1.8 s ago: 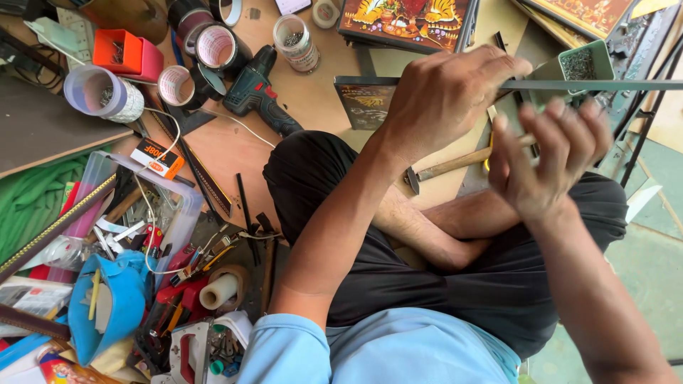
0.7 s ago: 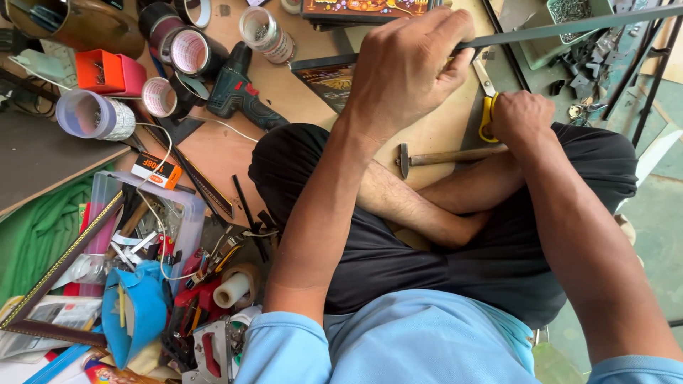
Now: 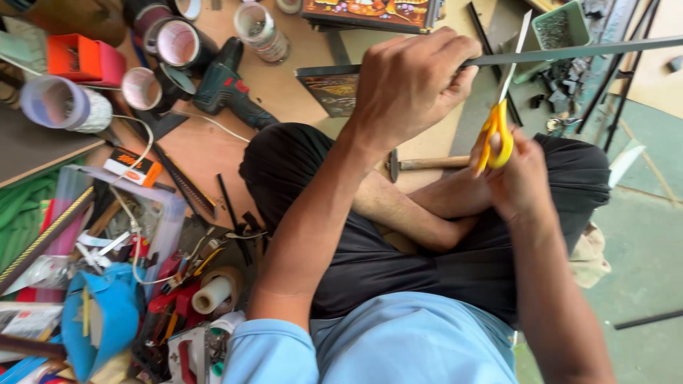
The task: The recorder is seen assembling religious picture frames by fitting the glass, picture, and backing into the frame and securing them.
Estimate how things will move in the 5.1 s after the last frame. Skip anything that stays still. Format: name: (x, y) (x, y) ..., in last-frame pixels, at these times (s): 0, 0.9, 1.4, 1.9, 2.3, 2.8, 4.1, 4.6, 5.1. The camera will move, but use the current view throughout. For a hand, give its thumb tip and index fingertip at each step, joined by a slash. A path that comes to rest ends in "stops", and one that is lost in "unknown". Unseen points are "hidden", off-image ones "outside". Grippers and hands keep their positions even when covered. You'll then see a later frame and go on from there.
small religious picture board: (339, 91) (337, 95) (337, 89) (341, 93) (347, 97) (415, 88) (426, 80) (422, 79) (422, 86)
yellow-handled scissors: (499, 112) (474, 121) (499, 91) (472, 109) stops
long black edging strip: (576, 51) (570, 42) (511, 55) (461, 65) stops
left hand: (476, 66)/(474, 50) (469, 66)/(467, 43) (477, 72)/(478, 51) (450, 64)/(491, 16) (464, 67)/(490, 17) (412, 72)/(397, 63) (426, 76)/(406, 57) (423, 74)/(402, 56) (421, 75)/(400, 54)
right hand: (490, 137)/(484, 133) (460, 175)/(454, 130) (479, 128)/(480, 114) (498, 84)/(503, 82) (465, 75)/(470, 63) (468, 68)/(473, 63) (582, 54)/(590, 39) (599, 50)/(600, 49) (599, 54)/(599, 53)

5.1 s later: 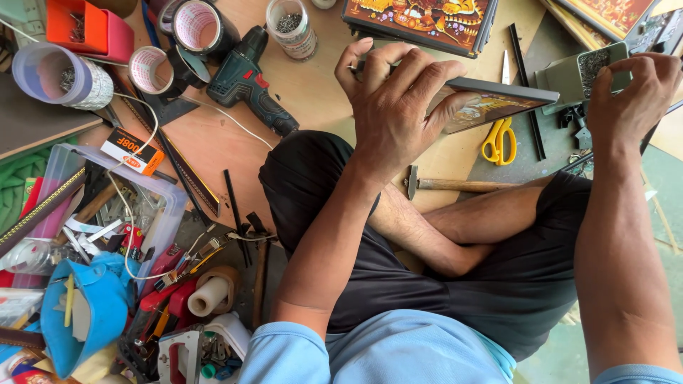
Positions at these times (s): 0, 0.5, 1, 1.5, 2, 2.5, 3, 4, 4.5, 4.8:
small religious picture board: (475, 107) (470, 112) (463, 118) (460, 109) (434, 106) (437, 107) (469, 108) (474, 113) (479, 110) (473, 111)
wooden-handled hammer: (461, 185) (461, 185) (461, 185) (461, 185) (461, 185) (461, 185) (436, 176) (593, 135) (658, 78) (663, 79)
left hand: (475, 95)/(457, 69) (469, 93)/(463, 61) (464, 96)/(457, 75) (466, 97)/(465, 81) (467, 98)/(463, 90) (470, 97)/(462, 91) (471, 99)/(465, 90) (470, 100)/(463, 96) (473, 97)/(467, 95) (460, 101)/(465, 90)
right hand: (616, 87)/(616, 86) (639, 72)/(646, 77) (498, 100)/(491, 89) (490, 96)/(486, 87) (470, 95)/(468, 87) (477, 123)/(476, 98) (452, 186)/(448, 166) (605, 160)/(626, 120) (571, 157)/(568, 126) (578, 162)/(573, 129)

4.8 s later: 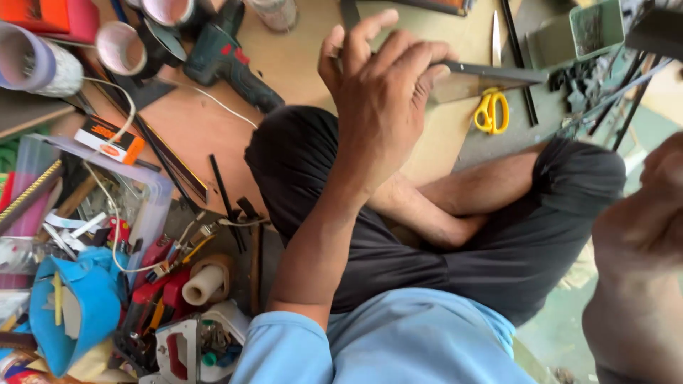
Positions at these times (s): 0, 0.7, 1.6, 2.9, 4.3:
small religious picture board: (459, 84) (436, 83) (452, 100) (430, 88) (427, 88)
wooden-handled hammer: (656, 37) (493, 177) (457, 175) stops
long black edging strip: (619, 92) (619, 92) (619, 92) (621, 133) (587, 82)
left hand: (446, 74)/(450, 62) (477, 77)/(474, 65) (371, 63)/(379, 75) (353, 61)/(361, 58) (343, 58)/(352, 66)
right hand: (569, 132)/(564, 96) (454, 168)/(457, 159) (473, 118)/(474, 106) (619, 92)/(651, 62) (572, 62)/(573, 39)

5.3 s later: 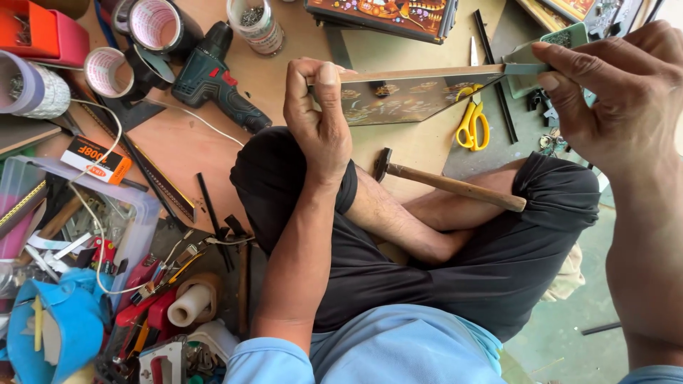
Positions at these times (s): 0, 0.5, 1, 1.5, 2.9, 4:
small religious picture board: (406, 96) (392, 100) (371, 100) (356, 103) (332, 105) (336, 104)
long black edging strip: (528, 69) (595, 72) (529, 70) (512, 76) (581, 80) (610, 87)
left hand: (326, 70)/(334, 78) (329, 73)/(340, 57) (357, 103)/(320, 31) (326, 76)/(333, 37) (479, 77)/(488, 66) (484, 88)/(489, 68)
right hand: (542, 80)/(542, 52) (448, 80)/(446, 66) (377, 73)/(374, 59) (345, 77)/(340, 59) (494, 126)/(504, 123) (485, 108)/(475, 109)

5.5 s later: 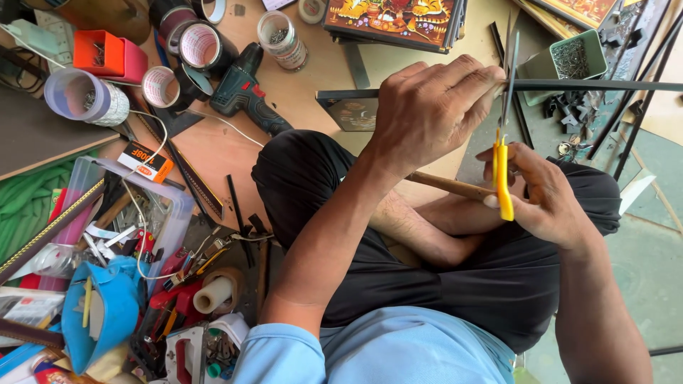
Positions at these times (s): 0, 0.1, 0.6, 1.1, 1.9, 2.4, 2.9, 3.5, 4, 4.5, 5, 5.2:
small religious picture board: (357, 111) (357, 110) (356, 110) (358, 111) (440, 102) (446, 96) (439, 94) (439, 89) (442, 87) (444, 89) (437, 97) (431, 97)
yellow-handled scissors: (503, 144) (500, 142) (496, 128) (475, 136) stops
long black edging strip: (592, 84) (589, 85) (531, 14) stops
left hand: (497, 91)/(500, 73) (497, 92)/(498, 75) (489, 94)/(509, 58) (479, 90)/(508, 31) (444, 101)/(427, 72) (447, 95)/(431, 71) (436, 95)/(426, 71) (440, 90)/(429, 68) (443, 88)/(430, 65) (443, 92)/(432, 67) (428, 90)/(426, 70) (425, 89)/(423, 68)
right hand: (488, 201)/(484, 162) (482, 195)/(483, 164) (502, 145)/(512, 133) (489, 96)/(496, 71) (515, 109)/(519, 109) (589, 90)/(570, 99) (615, 69)/(614, 69) (625, 59)/(615, 61) (652, 37)/(644, 30) (646, 52)/(631, 59) (456, 89)/(455, 78) (456, 85)/(452, 76)

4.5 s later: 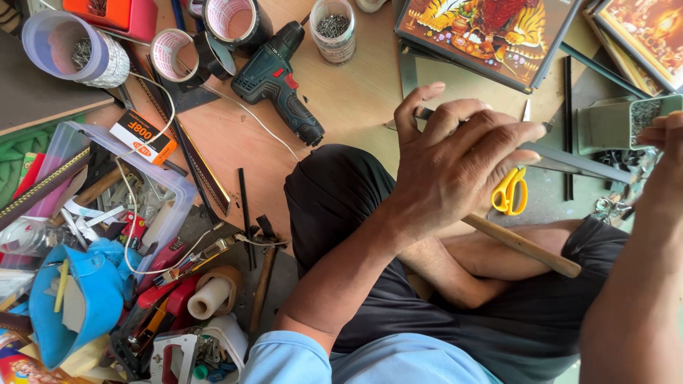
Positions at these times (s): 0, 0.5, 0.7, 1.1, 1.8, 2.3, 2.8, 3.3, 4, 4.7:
small religious picture board: (544, 158) (532, 164) (524, 160) (525, 162) (504, 147) (534, 160) (523, 161) (517, 155) (501, 154) (545, 167)
left hand: (539, 159)/(539, 130) (523, 152)/(532, 131) (518, 149)/(528, 128) (522, 153)/(532, 132) (522, 159)/(526, 148) (530, 158)/(531, 137) (527, 157)/(527, 140) (527, 155)/(524, 143) stops
right hand: (674, 135)/(657, 136) (566, 166)/(569, 154) (565, 161)/(563, 148) (551, 149)/(555, 147) (537, 151)/(541, 151) (561, 155)/(566, 153) (553, 159)/(558, 153) (541, 151)/(549, 156) (539, 173)/(534, 151) (465, 221)/(476, 202)

